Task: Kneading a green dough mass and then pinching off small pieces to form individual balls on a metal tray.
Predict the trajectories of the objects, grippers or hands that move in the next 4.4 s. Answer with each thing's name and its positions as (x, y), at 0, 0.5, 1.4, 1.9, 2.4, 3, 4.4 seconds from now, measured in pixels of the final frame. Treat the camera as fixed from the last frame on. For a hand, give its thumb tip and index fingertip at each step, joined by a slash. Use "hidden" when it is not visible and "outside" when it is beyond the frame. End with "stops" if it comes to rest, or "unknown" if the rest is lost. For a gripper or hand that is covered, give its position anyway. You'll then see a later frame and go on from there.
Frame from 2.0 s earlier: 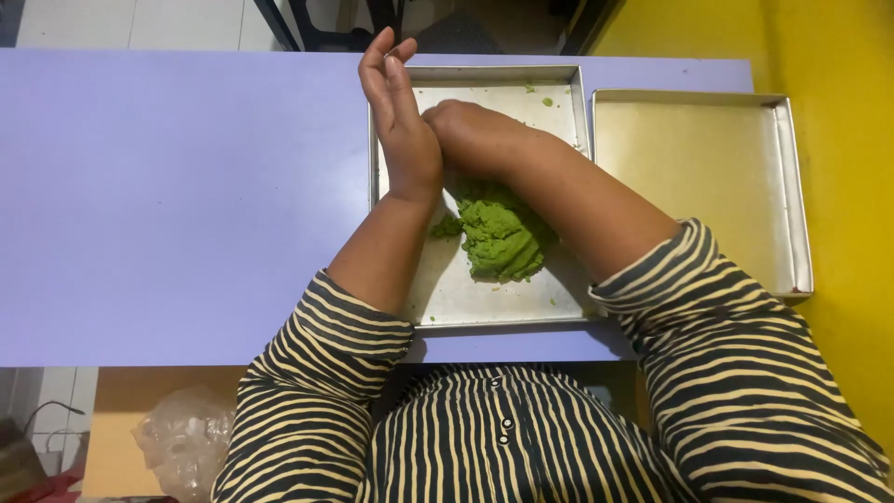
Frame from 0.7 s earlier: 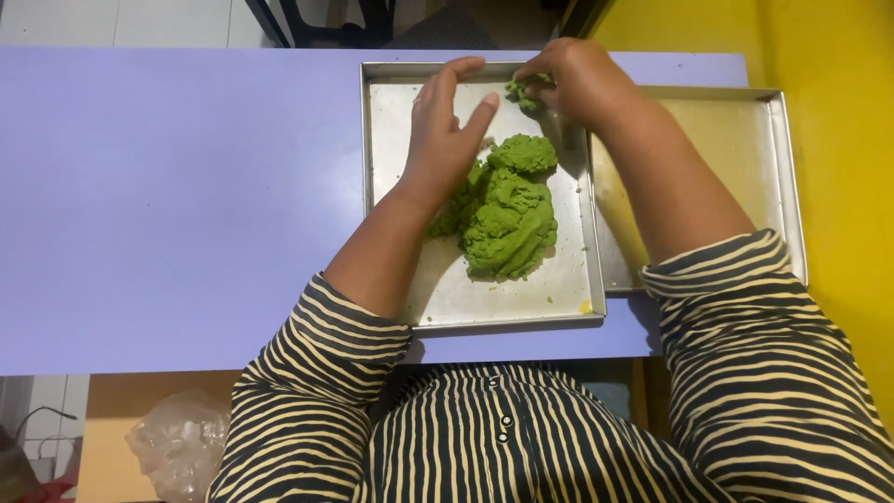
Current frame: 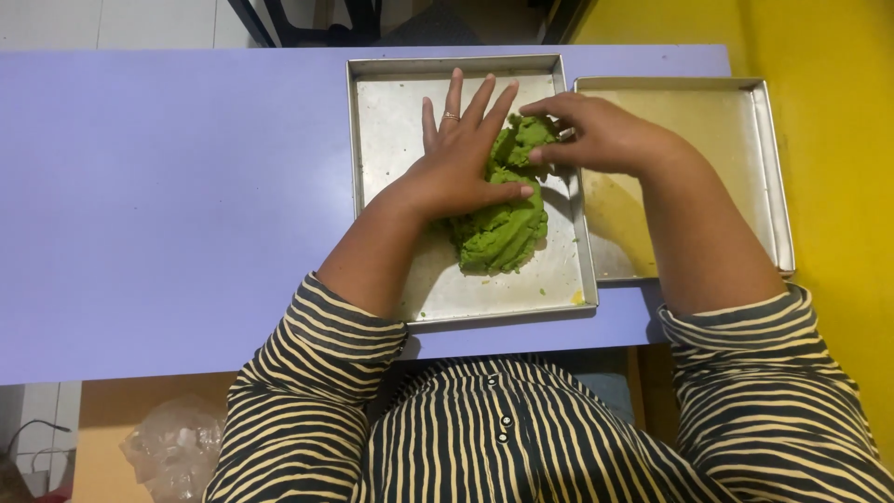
oval green dough lump: (535, 137) (522, 146) (495, 146) (518, 89) (487, 122) (507, 144) (482, 69)
left hand: (533, 196)/(515, 85) (529, 207)/(520, 103) (399, 66)/(381, 28) (447, 67)/(443, 40) (460, 77)/(480, 83) (456, 72)/(560, 108) (379, 59)/(392, 37)
right hand: (533, 160)/(522, 110) (541, 152)/(516, 132) (521, 159)/(493, 135) (531, 108)/(512, 86) (468, 166)/(477, 70) (475, 181)/(481, 113) (478, 91)/(475, 74)

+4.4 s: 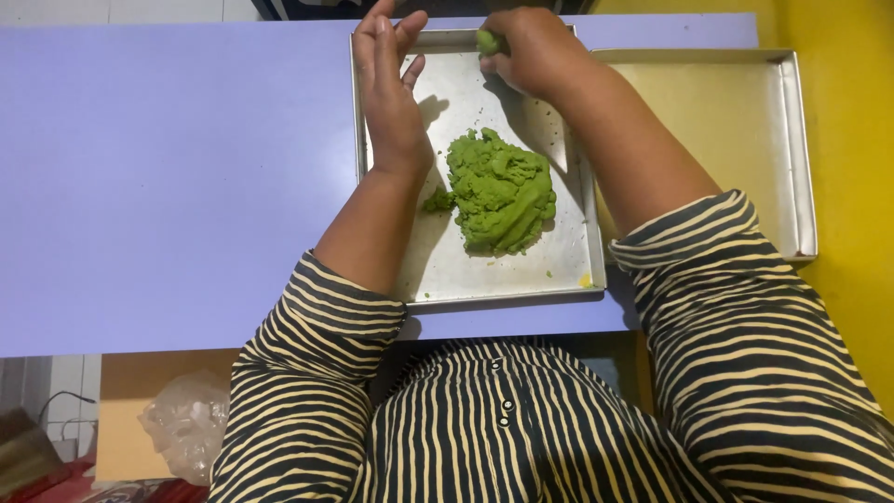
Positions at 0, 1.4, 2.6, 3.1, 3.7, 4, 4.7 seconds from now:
long green dough log: hidden hidden hidden hidden (506, 115) (480, 104) (465, 104)
oval green dough lump: (490, 42) (549, 132) (489, 105) (522, 101) (565, 97) (566, 107) (571, 130)
left hand: (379, 29)/(393, 6) (463, 42)/(472, 22) (465, 35)/(496, 49) (492, 74)/(501, 99) (501, 65)/(516, 88) (514, 73)/(499, 73) (505, 53)/(484, 113)
right hand: (485, 65)/(483, 47) (552, 143)/(533, 104) (512, 84)/(503, 32) (501, 102)/(511, 99) (597, 39)/(572, 79) (539, 77)/(543, 64) (585, 45)/(569, 107)

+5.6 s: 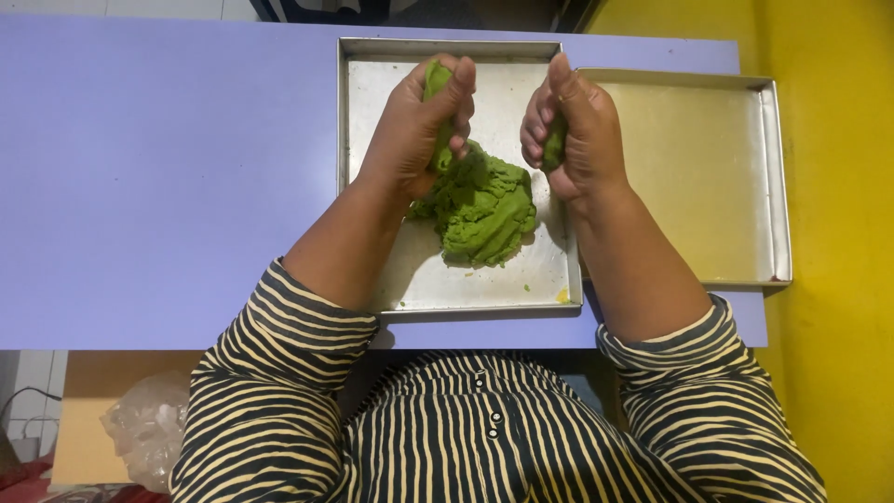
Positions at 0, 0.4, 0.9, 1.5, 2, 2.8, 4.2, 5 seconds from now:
long green dough log: (440, 115) (444, 113) (448, 112) (443, 121) (444, 110) (460, 103) (451, 138) (451, 123)
oval green dough lump: (555, 140) (540, 119) (540, 117) (540, 120) (538, 119) (532, 99) (562, 137) (548, 136)
left hand: (473, 66)/(463, 89) (471, 64)/(460, 87) (472, 77)/(466, 70) (441, 41)/(452, 83) (473, 74)/(469, 44) (457, 59)/(460, 21) (464, 56)/(476, 92) (491, 86)/(484, 80)
right hand: (558, 58)/(553, 117) (552, 64)/(535, 95) (513, 101)/(523, 63) (550, 61)/(529, 96) (509, 101)/(519, 74) (535, 69)/(530, 60) (577, 48)/(565, 113) (539, 75)/(542, 102)

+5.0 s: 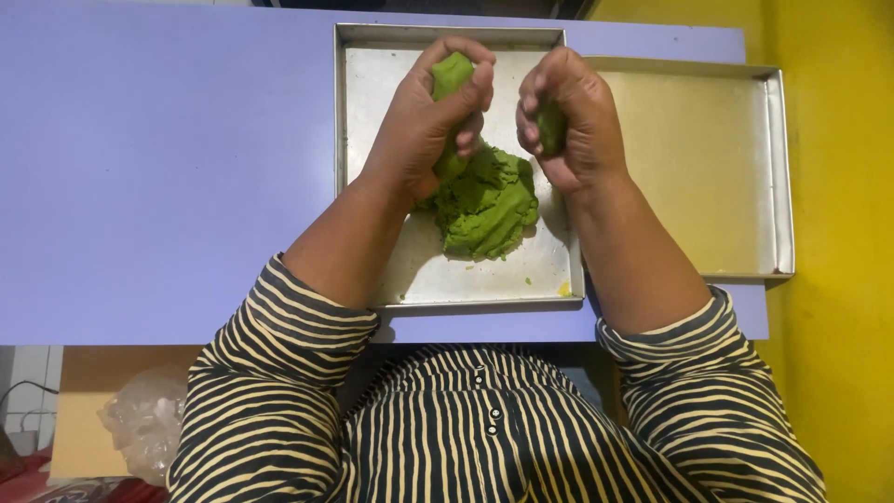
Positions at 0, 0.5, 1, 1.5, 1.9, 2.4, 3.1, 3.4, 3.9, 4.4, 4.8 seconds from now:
long green dough log: (451, 112) (469, 100) (455, 120) (482, 117) (471, 127) (461, 108) (458, 115) (476, 108) (457, 126) (475, 111) (463, 119)
oval green dough lump: (550, 126) (540, 73) (561, 121) (537, 92) (551, 124) (533, 104) (557, 155) (537, 98) (565, 141) (542, 107) (564, 141)
left hand: (493, 73)/(485, 67) (448, 48)/(484, 35) (494, 71)/(491, 69) (484, 72)/(506, 56) (505, 95)/(503, 70) (463, 47)/(473, 41) (458, 34)/(482, 66) (469, 60)/(491, 32) (470, 47)/(477, 78) (485, 67)/(484, 23) (490, 64)/(492, 83)
right hand: (542, 62)/(545, 90) (551, 57)/(535, 21) (587, 32)/(560, 95) (541, 74)/(531, 46) (539, 83)/(543, 90) (558, 77)/(538, 54) (576, 61)/(558, 134) (551, 76)/(536, 45) (585, 59)/(563, 126) (557, 70)/(541, 64) (588, 55)/(564, 126)

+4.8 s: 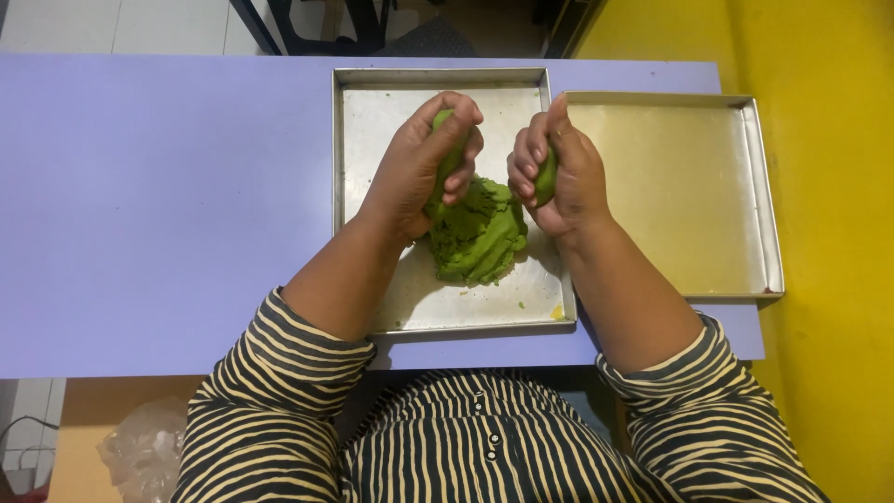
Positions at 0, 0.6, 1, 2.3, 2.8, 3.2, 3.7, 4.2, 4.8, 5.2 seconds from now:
long green dough log: (447, 156) (462, 139) (500, 205) (479, 202) stops
oval green dough lump: (545, 173) (547, 135) (572, 143) (485, 124) (468, 115) (469, 125) (471, 135) (466, 128) (468, 128) (475, 124)
small green dough ball: hidden hidden hidden hidden hidden hidden hidden (513, 121) (565, 99) (626, 94)
left hand: (471, 107)/(474, 123) (494, 138)/(482, 99) (506, 225)/(528, 197) (484, 125)/(482, 98) (473, 118)/(469, 88) (484, 129)/(474, 104) (493, 138)/(490, 119) (477, 121)/(478, 105) (478, 123)/(478, 105) (467, 113)/(478, 101)
right hand: (562, 96)/(544, 159) (567, 91)/(544, 97) (604, 78)/(571, 124) (492, 153)/(515, 91) (540, 135)/(519, 123) (500, 141)/(505, 106) (495, 149)/(499, 130) (527, 123)/(521, 99) (600, 86)/(573, 79) (637, 89)/(645, 56)

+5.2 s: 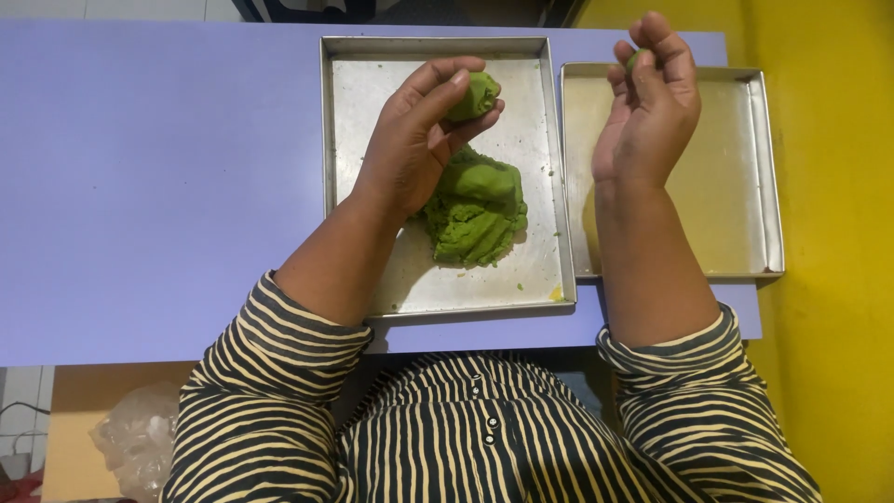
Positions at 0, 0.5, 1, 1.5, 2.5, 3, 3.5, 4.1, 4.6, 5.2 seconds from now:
oval green dough lump: (474, 95) (477, 99) (478, 108) (472, 106) (470, 100) (479, 99) (490, 111) (482, 110) (471, 103) (466, 95)
small green dough ball: (634, 63) (617, 82) (592, 109) (592, 109) (592, 109) (592, 109) hidden hidden hidden hidden
small green dough ball: hidden hidden hidden (519, 96) (575, 66) (604, 116) (604, 116) (604, 116) hidden hidden
left hand: (466, 82)/(477, 70) (488, 101)/(492, 64) (499, 110)/(501, 89) (484, 98)/(488, 82) (476, 90)/(480, 75) (477, 101)/(489, 71) (499, 118)/(504, 92) (496, 115)/(491, 97) (477, 96)/(473, 79) (470, 88)/(465, 73)
right hand: (644, 58)/(653, 22) (510, 113)/(532, 55) (500, 122)/(503, 101) (530, 95)/(533, 62) (601, 48)/(580, 41) (632, 52)/(649, 20) (497, 127)/(502, 90) (498, 125)/(506, 105) (529, 97)/(523, 70) (529, 86)/(514, 84)

